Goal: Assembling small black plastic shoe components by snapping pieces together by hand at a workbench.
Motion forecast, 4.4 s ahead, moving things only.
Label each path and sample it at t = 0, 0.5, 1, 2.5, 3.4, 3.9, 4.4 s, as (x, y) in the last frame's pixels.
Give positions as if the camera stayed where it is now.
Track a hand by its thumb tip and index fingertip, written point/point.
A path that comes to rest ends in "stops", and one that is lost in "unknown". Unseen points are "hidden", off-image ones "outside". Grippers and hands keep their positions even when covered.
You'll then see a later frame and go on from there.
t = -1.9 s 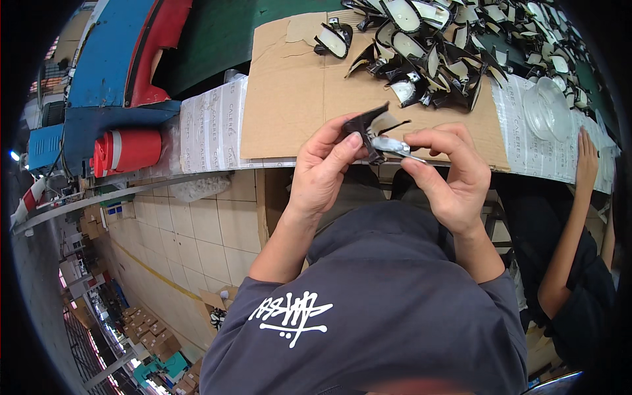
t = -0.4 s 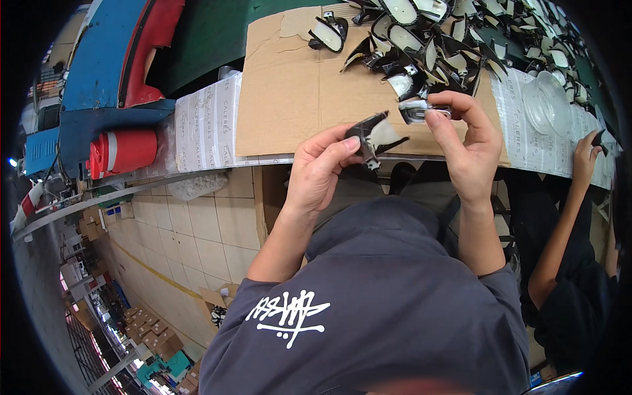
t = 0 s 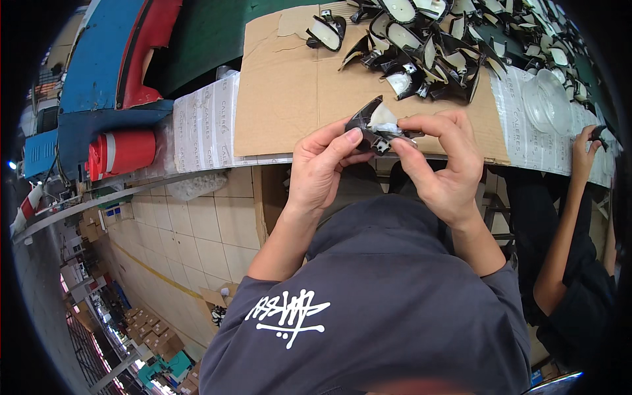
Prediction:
small metal blade tool with white pad: (397, 132) (429, 100) (432, 106) (421, 118) (442, 116) (414, 112) (426, 101)
black plastic shoe heel: (373, 125) (363, 124) (263, 180) hidden hidden hidden hidden
black plastic shoe heel: (324, 35) (324, 35) (324, 35) (306, 74) (399, 113) (390, 102) (403, 102)
left hand: (350, 132)/(361, 117) (326, 121)/(349, 119) (244, 161)/(260, 157) (283, 71)/(289, 64) (378, 107)/(383, 94) (369, 97)/(371, 81) (378, 101)/(383, 86)
right hand: (402, 145)/(410, 124) (436, 108)/(445, 94) (445, 106)/(441, 93) (431, 118)/(432, 103) (456, 124)/(457, 101) (426, 129)/(434, 104) (435, 112)/(441, 92)

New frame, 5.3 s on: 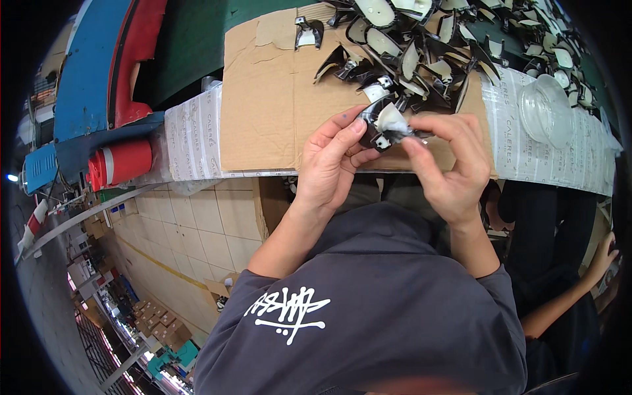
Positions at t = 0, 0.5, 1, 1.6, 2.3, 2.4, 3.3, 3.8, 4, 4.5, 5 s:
small metal blade tool with white pad: (404, 131) (424, 127) (425, 143) (445, 110) (479, 128) (482, 131) (495, 128) (493, 130) (484, 126) (474, 121) (372, 180)
black plastic shoe heel: (381, 122) (390, 124) (387, 123) (394, 126) (245, 218) (253, 225) (308, 237) hidden hidden hidden hidden
black plastic shoe heel: (333, 62) (333, 62) (333, 62) (333, 62) (333, 62) (333, 62) (333, 62) (333, 62) (333, 62) (291, 70) (313, 140)
left hand: (352, 123)/(361, 107) (361, 122)/(368, 104) (361, 118)/(369, 102) (364, 124)/(372, 108) (235, 208)/(243, 199) (247, 216)/(253, 210) (304, 235)/(303, 233) (285, 210)/(285, 207) (317, 152)/(323, 134) (285, 74)/(282, 64) (321, 154)/(302, 109)
right hand: (412, 139)/(419, 123) (434, 140)/(444, 119) (435, 159)/(448, 135) (456, 125)/(468, 105) (498, 132)/(490, 110) (502, 137)/(489, 115) (510, 126)/(493, 116) (508, 133)/(494, 119) (500, 128)/(487, 111) (490, 120)/(480, 103) (398, 166)/(374, 148)

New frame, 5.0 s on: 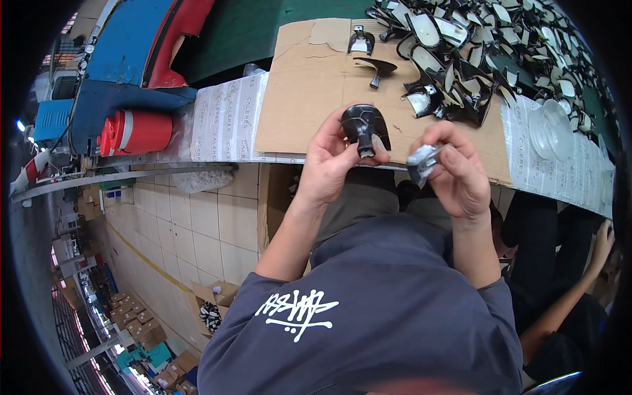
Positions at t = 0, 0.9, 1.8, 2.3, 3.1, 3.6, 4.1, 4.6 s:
small metal blade tool with white pad: (423, 163) (398, 149) (391, 160) (408, 136) (416, 132) (463, 142) (458, 141) (422, 136)
black plastic shoe heel: (364, 128) (367, 149) (375, 151) (377, 154) (368, 149) hidden hidden hidden
black plastic shoe heel: (376, 69) (376, 69) (376, 69) (376, 69) (376, 69) (376, 69) (337, 74) (359, 123)
left hand: (370, 142)/(356, 100) (376, 163)/(374, 121) (380, 169)/(381, 124) (378, 174)/(386, 131) (369, 173)/(363, 125) (303, 150)/(299, 117) (347, 83)/(345, 62) (344, 131)/(351, 105)
right hand: (447, 151)/(425, 135) (407, 165)/(416, 145) (403, 173)/(410, 151) (415, 150)/(426, 131) (422, 145)/(431, 129) (473, 145)/(474, 132) (469, 142)/(470, 129) (433, 148)/(439, 125)

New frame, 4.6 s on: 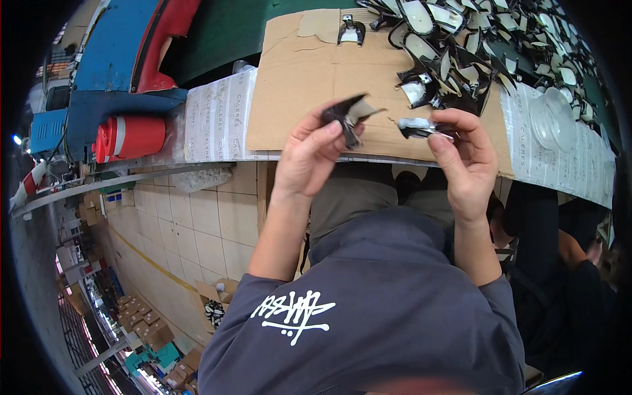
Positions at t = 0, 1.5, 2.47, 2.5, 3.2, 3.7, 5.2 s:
small metal blade tool with white pad: (418, 127) (420, 112) (433, 120) (433, 121) (431, 127) (432, 125) (393, 160)
black plastic shoe heel: (351, 116) (376, 140) (351, 134) (345, 137) hidden hidden hidden
black plastic shoe heel: (351, 31) (351, 31) (351, 31) (351, 31) (351, 31) (334, 72) (363, 125)
left hand: (336, 125)/(343, 97) (361, 150)/(367, 124) (318, 139)/(336, 122) (315, 139)/(332, 123) (319, 45)/(313, 23) (339, 64)/(334, 60) (358, 146)/(353, 102)
right hand: (430, 140)/(435, 115) (428, 123)/(437, 108) (443, 120)/(446, 110) (444, 120)/(447, 111) (440, 131)/(443, 119) (441, 129)/(444, 117) (402, 176)/(412, 146)

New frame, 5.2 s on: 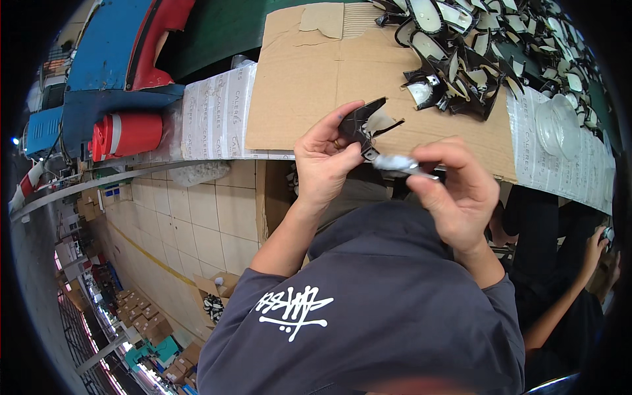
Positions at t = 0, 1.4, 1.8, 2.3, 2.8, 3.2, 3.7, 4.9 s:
small metal blade tool with white pad: (399, 166) (406, 130) (444, 109) (476, 114) (474, 118) (434, 121) (397, 143) (430, 110)
black plastic shoe heel: (367, 126) (374, 130) (331, 139) hidden hidden hidden hidden hidden
black plastic shoe heel: (418, 76) (418, 76) (418, 76) (418, 76) (380, 65) (365, 99) (375, 135) (385, 149)
left hand: (361, 147)/(356, 102) (372, 154)/(364, 109) (318, 157)/(315, 116) (330, 138)/(332, 111) (383, 72)/(383, 52) (350, 116)/(351, 92) (355, 140)/(359, 117) (362, 153)/(367, 133)
right hand: (407, 182)/(419, 153) (413, 142)/(423, 127) (451, 119)/(459, 107) (490, 119)/(490, 106) (487, 122)/(488, 109) (444, 135)/(452, 113) (409, 157)/(417, 137) (438, 123)/(447, 108)

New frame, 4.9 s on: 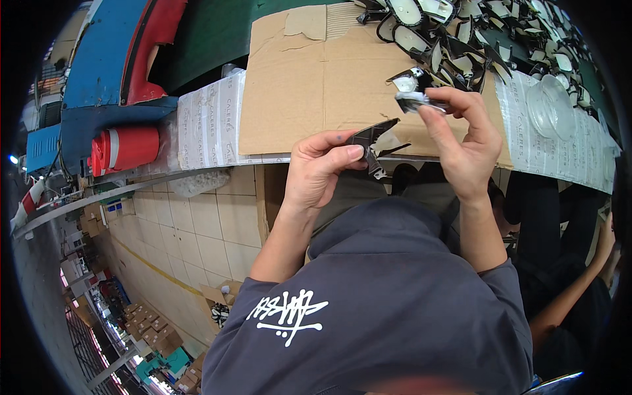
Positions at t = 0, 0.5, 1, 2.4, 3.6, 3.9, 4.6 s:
small metal blade tool with white pad: (415, 102) (401, 125) (429, 108) (555, 102) (553, 84) (489, 121) (491, 122)
black plastic shoe heel: (374, 144) (364, 127) (354, 120) hidden hidden hidden hidden
black plastic shoe heel: (409, 82) (409, 82) (409, 82) (409, 82) (409, 82) (408, 82) (352, 95)
left hand: (351, 150)/(355, 130) (340, 138)/(346, 121) (318, 128)/(330, 113) (296, 171)/(296, 160) (322, 148)/(323, 139) (408, 78)/(407, 52) (355, 103)/(357, 74)
right hand: (424, 114)/(432, 98) (411, 137)/(419, 121) (436, 113)/(443, 102) (554, 105)/(556, 97) (564, 101)/(562, 86) (504, 125)/(494, 107) (504, 126)/(492, 108)

